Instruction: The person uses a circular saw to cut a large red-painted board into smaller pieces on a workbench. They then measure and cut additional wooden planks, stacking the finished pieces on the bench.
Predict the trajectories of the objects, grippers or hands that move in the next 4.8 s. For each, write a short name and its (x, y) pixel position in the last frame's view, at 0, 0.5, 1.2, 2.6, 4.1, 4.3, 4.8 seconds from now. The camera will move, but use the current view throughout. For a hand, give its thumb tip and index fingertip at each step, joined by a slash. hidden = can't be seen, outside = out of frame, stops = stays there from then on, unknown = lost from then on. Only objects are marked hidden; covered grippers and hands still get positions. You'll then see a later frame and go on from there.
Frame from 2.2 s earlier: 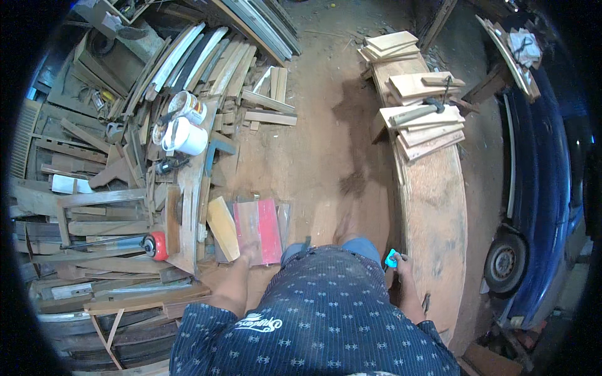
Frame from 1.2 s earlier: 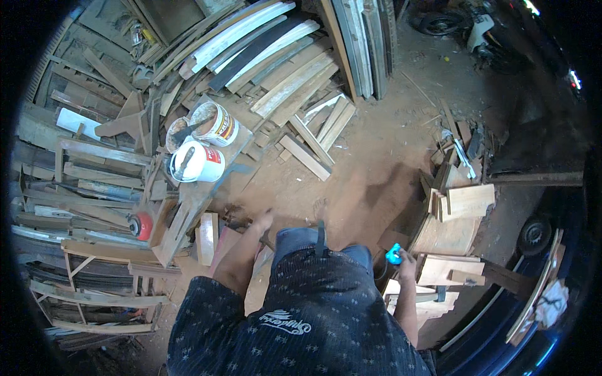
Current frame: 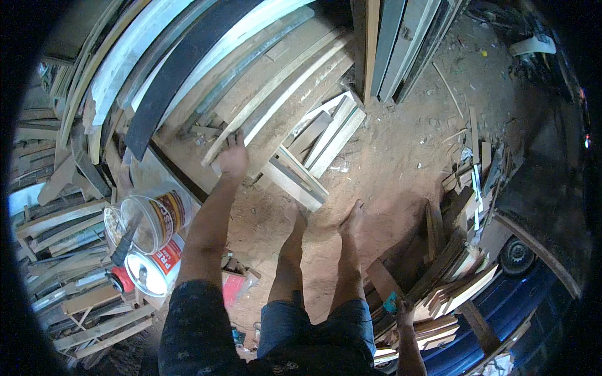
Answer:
turquoise and pink tape measure: (390, 303) (384, 292) (371, 294) (347, 330) (371, 326) (369, 323) (374, 320)
plank with worn white paint: (291, 90) (300, 107) (296, 189) (350, 284) (289, 105) stops
wide bare brown plank: (265, 69) (265, 69) (265, 69) (265, 69) (265, 69) (269, 70) (286, 99)
left hand: (239, 150)/(233, 132) (261, 182)/(250, 173) (248, 290)/(243, 273) (217, 354)/(209, 355) (218, 106)/(208, 107) (228, 103)/(225, 107) (271, 141)/(264, 142)
right hand: (396, 297)/(396, 296) (384, 294)/(393, 283) (381, 285)/(374, 282) (382, 318)/(331, 293) (380, 296)/(373, 298) (376, 299)/(371, 302) (381, 297)/(373, 300)

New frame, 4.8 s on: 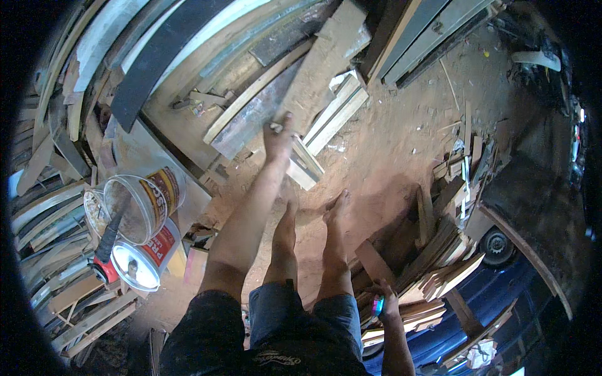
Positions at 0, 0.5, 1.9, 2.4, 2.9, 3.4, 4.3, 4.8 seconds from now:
turquoise and pink tape measure: (378, 305) (368, 306) (374, 293) (394, 293) (430, 254) (477, 205) (521, 137) (501, 30)
wide bare brown plank: (317, 70) (353, 92) (303, 39) (311, 32) stops
dark weathered wooden post: hidden hidden (461, 44) (461, 44) (461, 44) (461, 44) (461, 44) (461, 32)
white beam with notched end: (458, 23) (458, 23) (458, 23) (458, 23) (458, 23) (458, 23) (474, 19) (470, 12)
left hand: (290, 114)/(279, 115) (337, 161)/(331, 158) (222, 83)/(219, 88) (260, 196)/(267, 202) (255, 182)/(258, 183) (382, 163)/(372, 169) outside unknown
right hand: (386, 282)/(377, 286) (371, 286)/(369, 285) (378, 278)/(375, 273) (405, 272)/(400, 273) (431, 237)/(425, 238) (485, 192)/(480, 196) (520, 117)/(515, 122) (496, 19)/outside

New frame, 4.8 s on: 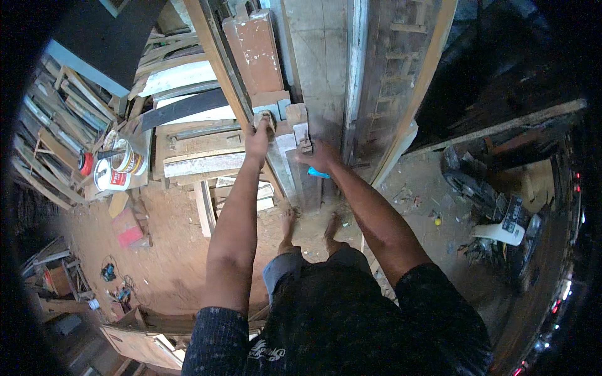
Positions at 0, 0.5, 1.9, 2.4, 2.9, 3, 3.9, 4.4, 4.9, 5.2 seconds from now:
turquoise and pink tape measure: (319, 172) (355, 259) (361, 217) (358, 234) (355, 250) (354, 253) (374, 203) (293, 203) (269, 183) (265, 193)
dark weathered wooden post: (309, 174) (322, 233) (335, 199) (343, 228) (327, 223) (325, 222) (333, 190) (312, 175) stops
white beam with notched end: (285, 155) (290, 151) (302, 158) (308, 228) (293, 228) (288, 228) (259, 256) (258, 194) (252, 192) (246, 197)
left hand: (267, 117)/(260, 120) (298, 214)/(311, 216) (290, 143)/(275, 142) (325, 278)/(311, 261) (298, 272)/(285, 255) (291, 266)/(277, 253) (263, 296)/(251, 283) (230, 196)/(227, 187) (193, 187)/(209, 171) (187, 199)/(206, 179)
right hand: (298, 160)/(313, 142) (342, 252)/(337, 231) (342, 207)/(341, 189) (350, 249)/(347, 228) (344, 252)/(339, 230) (346, 248)/(341, 227) (361, 188)/(362, 170) (268, 201)/(266, 170) (241, 183)/(238, 162) (237, 194)/(235, 174)

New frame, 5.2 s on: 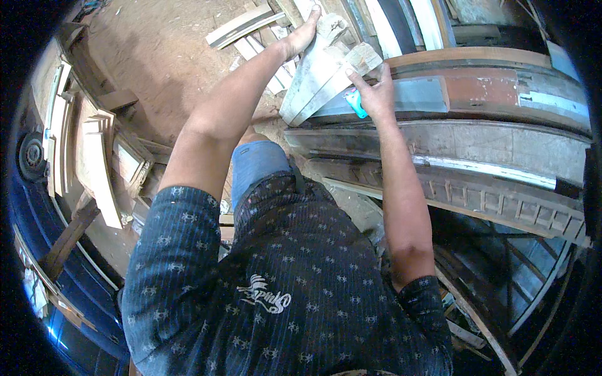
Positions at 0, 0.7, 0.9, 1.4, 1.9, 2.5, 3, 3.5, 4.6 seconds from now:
turquoise and pink tape measure: (357, 103) (359, 113) (369, 80) (422, 122) hidden hidden hidden hidden hidden
white beam with notched end: (322, 75) (339, 69) (346, 22) (327, 18) (307, 16) (273, 28) (185, 79) (163, 109) (113, 66)
light blue painted beam: (404, 96) (404, 96) (404, 96) (389, 96) (312, 122) (314, 121) (308, 135) (285, 132) hidden
left hand: (317, 8)/(336, 26) (292, 10)/(321, 20) outside outside outside outside (96, 66)/(121, 51) (102, 112)/(106, 101) (81, 96)/(93, 79)
right hand: (349, 72)/(365, 64) (352, 87)/(373, 78) (374, 48)/(396, 45) (425, 101)/(444, 105) (316, 151)/(337, 137) (318, 157)/(340, 141) (313, 161)/(332, 149) (291, 146)/(313, 132) unknown

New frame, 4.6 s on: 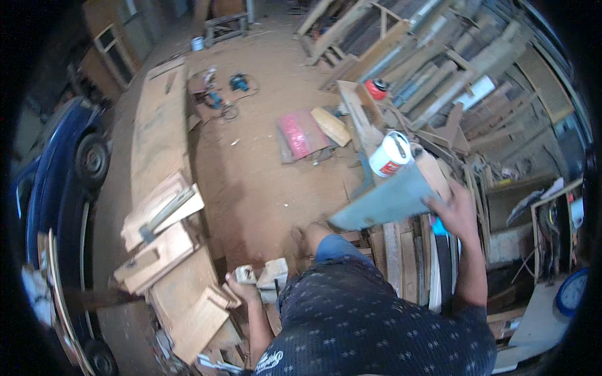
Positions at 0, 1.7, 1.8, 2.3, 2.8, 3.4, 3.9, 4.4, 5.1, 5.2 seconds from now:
turquoise and pink tape measure: (439, 226) hidden outside (180, 40) (175, 53) (176, 61) (178, 69) (198, 52) (165, 69) (160, 76)
white beam with notched end: (270, 280) (205, 128) (209, 131) (198, 116) (175, 73) (154, 76) (97, 118) (125, 166) (142, 166) (134, 154)
light blue painted beam: (395, 197) (134, 36) (135, 38) (166, 97) (160, 118) (165, 114) (173, 110) (177, 107) stops
left hand: (225, 276)/(242, 270) (193, 162)/(200, 156) (202, 169)/(205, 162) (199, 88)/(185, 115) outside/(148, 10) outside/(88, 20) (51, 68)/(41, 106) (69, 185)/(80, 201) (156, 163)/(154, 174) (154, 145)/(157, 152)
right hand: (428, 200)/(434, 188) outside outside (170, 39)/(172, 43) (163, 54)/(165, 54) (159, 83)/(155, 86) (170, 77)/(166, 77) (186, 59)/(192, 58) (162, 69)/(163, 74) (159, 77)/(158, 82)

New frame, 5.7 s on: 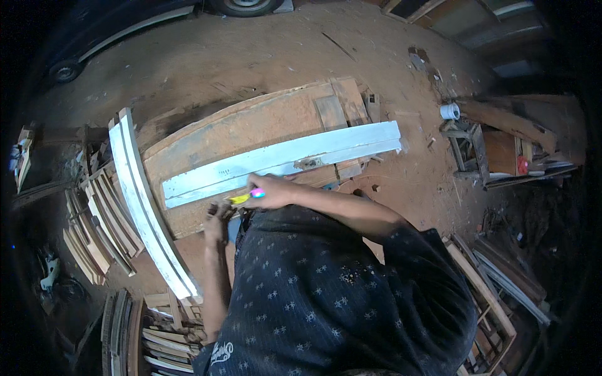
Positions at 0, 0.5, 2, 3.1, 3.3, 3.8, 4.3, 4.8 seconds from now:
turquoise and pink tape measure: (257, 193) (348, 153) (405, 134) (406, 134) (403, 129) (334, 165) (338, 187) (370, 228)
light blue painted beam: (282, 159) (282, 159) (282, 159) (282, 159) (282, 159) (282, 159) (279, 157) (276, 142)
left hand: (221, 202)/(218, 196) (189, 190)/(190, 187) (186, 187)/(188, 186) (188, 183)/(192, 180) (187, 184)/(191, 181) (259, 180)/(261, 180) (246, 202)/(231, 182) (228, 173)/(231, 144)
right hand: (251, 203)/(255, 187) (345, 161)/(340, 154) (402, 140)/(398, 131) (402, 139)/(399, 129) (402, 138)/(398, 125) (330, 173)/(325, 156) (332, 194)/(335, 187) (365, 225)/(366, 224)

